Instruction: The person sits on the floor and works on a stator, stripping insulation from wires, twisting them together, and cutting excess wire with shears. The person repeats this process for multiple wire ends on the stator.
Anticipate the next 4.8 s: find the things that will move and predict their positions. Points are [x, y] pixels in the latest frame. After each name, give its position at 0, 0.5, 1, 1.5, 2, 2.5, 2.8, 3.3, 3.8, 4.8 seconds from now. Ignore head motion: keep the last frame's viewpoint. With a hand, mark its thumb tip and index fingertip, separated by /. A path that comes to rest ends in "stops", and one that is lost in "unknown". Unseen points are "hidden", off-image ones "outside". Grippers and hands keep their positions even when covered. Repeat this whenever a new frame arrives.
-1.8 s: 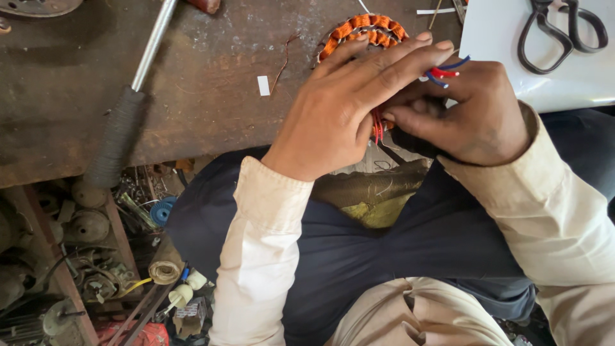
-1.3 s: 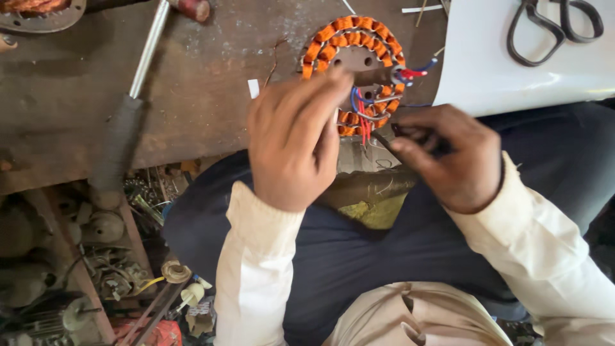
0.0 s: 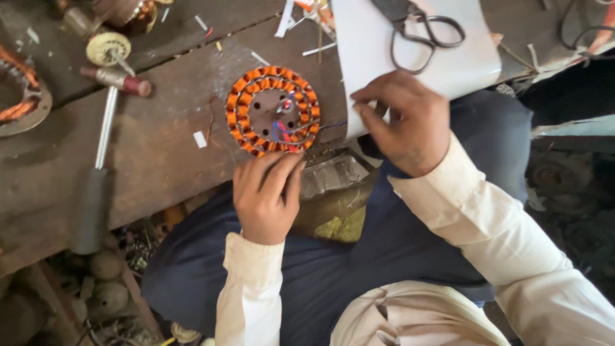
thin grey-brown insulation sleeve: hidden hidden hidden hidden [457, 82] [367, 201] [353, 205] [348, 203] [314, 176] [310, 152]
left hand: [301, 163]/[297, 154] [307, 170]/[304, 165] [258, 166]/[240, 160] [365, 201]/[353, 179] [381, 208]/[396, 188] [324, 186]/[301, 153] [316, 190]/[279, 154] [323, 193]/[312, 164] [302, 174]/[294, 157] [296, 123]/[298, 81]

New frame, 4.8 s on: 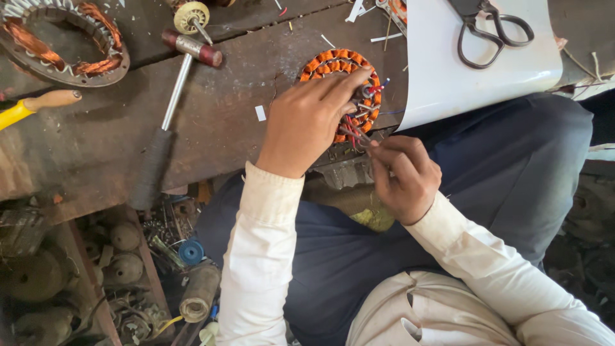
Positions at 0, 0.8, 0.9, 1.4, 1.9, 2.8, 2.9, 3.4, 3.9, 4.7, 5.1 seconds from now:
large black metal shears: [485, 19] [485, 19] [485, 19] [485, 19] [485, 19] [485, 19] [485, 19] [485, 19] [200, 159] outside [563, 138]
thin grey-brown insulation sleeve: [363, 137] [361, 125] [362, 127] [360, 121] [364, 124] [427, 199] [428, 200] [303, 195] [418, 169] outside [503, 50]
left hand: [354, 108]/[366, 66] [338, 102]/[362, 56] [338, 103]/[362, 57] [337, 102]/[361, 57] [342, 104]/[366, 60] [413, 220]/[427, 198] [417, 218]/[428, 199] [272, 226]/[268, 227] [230, 166]/[221, 162] outside [489, 53]/[492, 36]
right hand: [375, 149]/[381, 152] [369, 133]/[371, 123] [368, 133]/[372, 124] [370, 135]/[370, 124] [372, 139]/[375, 127] [432, 215]/[427, 203] [434, 212]/[424, 201] [336, 111]/[336, 102] [213, 173]/[193, 139] [552, 253]/[532, 176] [469, 179]/[480, 132]

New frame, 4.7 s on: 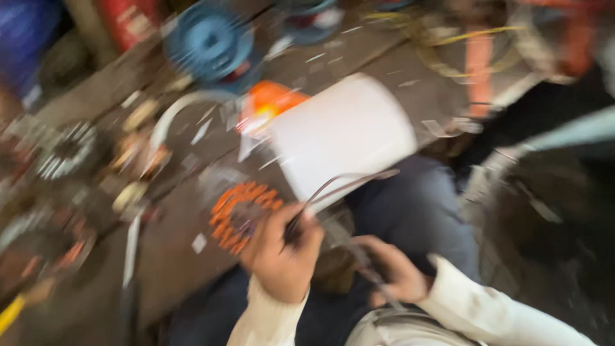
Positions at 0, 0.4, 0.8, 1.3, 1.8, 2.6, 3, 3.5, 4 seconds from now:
round stator with orange copper coils: [244, 216] [244, 216] [244, 216] [244, 216] [244, 216] [244, 216] [244, 216] [244, 216] [236, 249]
large black metal shears: [363, 264] [293, 235] [303, 207] [299, 146] [292, 163] [223, 205] stops
thin grey-brown insulation sleeve: [336, 183] [276, 187] [277, 203] [280, 226] [282, 252] [251, 323] [240, 302] [227, 278] [232, 280]
left hand: [306, 216]/[297, 208] [268, 194]/[261, 187] [257, 165]/[249, 158] [292, 229]/[283, 222] [290, 259]/[276, 239] [255, 331]/[246, 332] [215, 324]/[199, 325] [221, 308]/[207, 301] [224, 297]/[217, 284]
right hand: [378, 304]/[349, 245] [320, 272]/[303, 237] [315, 244]/[306, 217] [310, 174]/[317, 145] [301, 183]/[310, 159] [263, 318]/[250, 314] [265, 272]/[255, 271] [239, 292]/[226, 285] [242, 285]/[237, 281]

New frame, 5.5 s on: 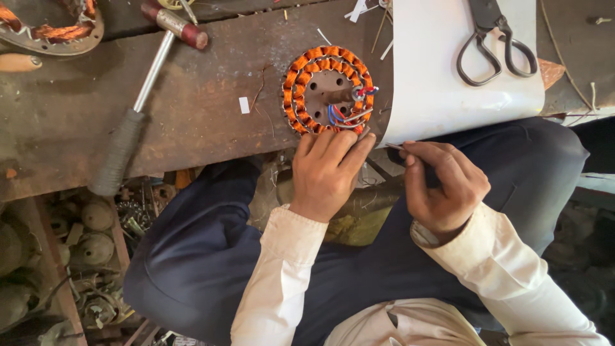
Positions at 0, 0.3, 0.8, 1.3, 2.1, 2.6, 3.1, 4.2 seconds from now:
thin grey-brown insulation sleeve: [396, 146] [388, 147] [378, 146] [372, 143] [354, 125] hidden hidden hidden
left hand: [364, 151]/[371, 134] [364, 153]/[374, 134] [361, 154]/[361, 137] [354, 155]/[357, 136] [351, 153]/[348, 128] [358, 157]/[366, 133] [359, 149]/[369, 122] [364, 145]/[367, 128]
right hand: [415, 149]/[412, 144] [407, 152]/[405, 142] [390, 154]/[394, 141] [381, 150]/[387, 140] [357, 130]/[369, 129] [377, 151]/[388, 143] [379, 154]/[389, 147] [376, 146]/[383, 136]

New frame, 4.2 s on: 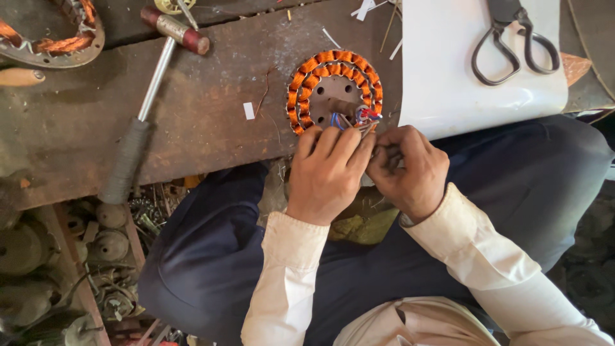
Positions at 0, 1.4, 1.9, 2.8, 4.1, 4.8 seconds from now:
right hand: [381, 148]/[388, 139] [384, 155]/[388, 145] [393, 134]/[396, 124] [387, 136]/[385, 127] [384, 141]/[386, 132] [389, 147]/[393, 141]

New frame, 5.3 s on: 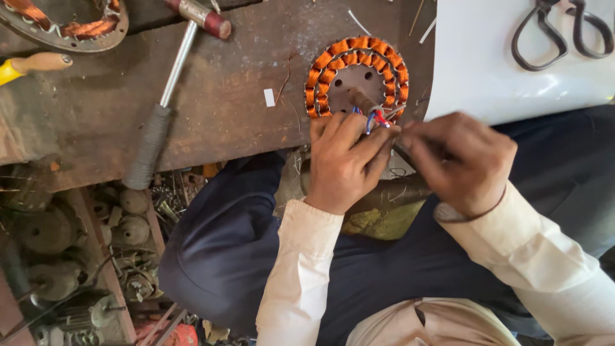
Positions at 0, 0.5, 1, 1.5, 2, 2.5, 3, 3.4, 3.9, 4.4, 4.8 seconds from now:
right hand: [415, 137]/[417, 129] [417, 119]/[419, 111] [405, 146]/[406, 134] [420, 113]/[426, 108] [416, 128]/[420, 122] [406, 148]/[409, 136] [417, 138]/[418, 133] [418, 127]/[421, 126] [412, 146]/[415, 140] [412, 138]/[416, 129] [409, 146]/[413, 138]

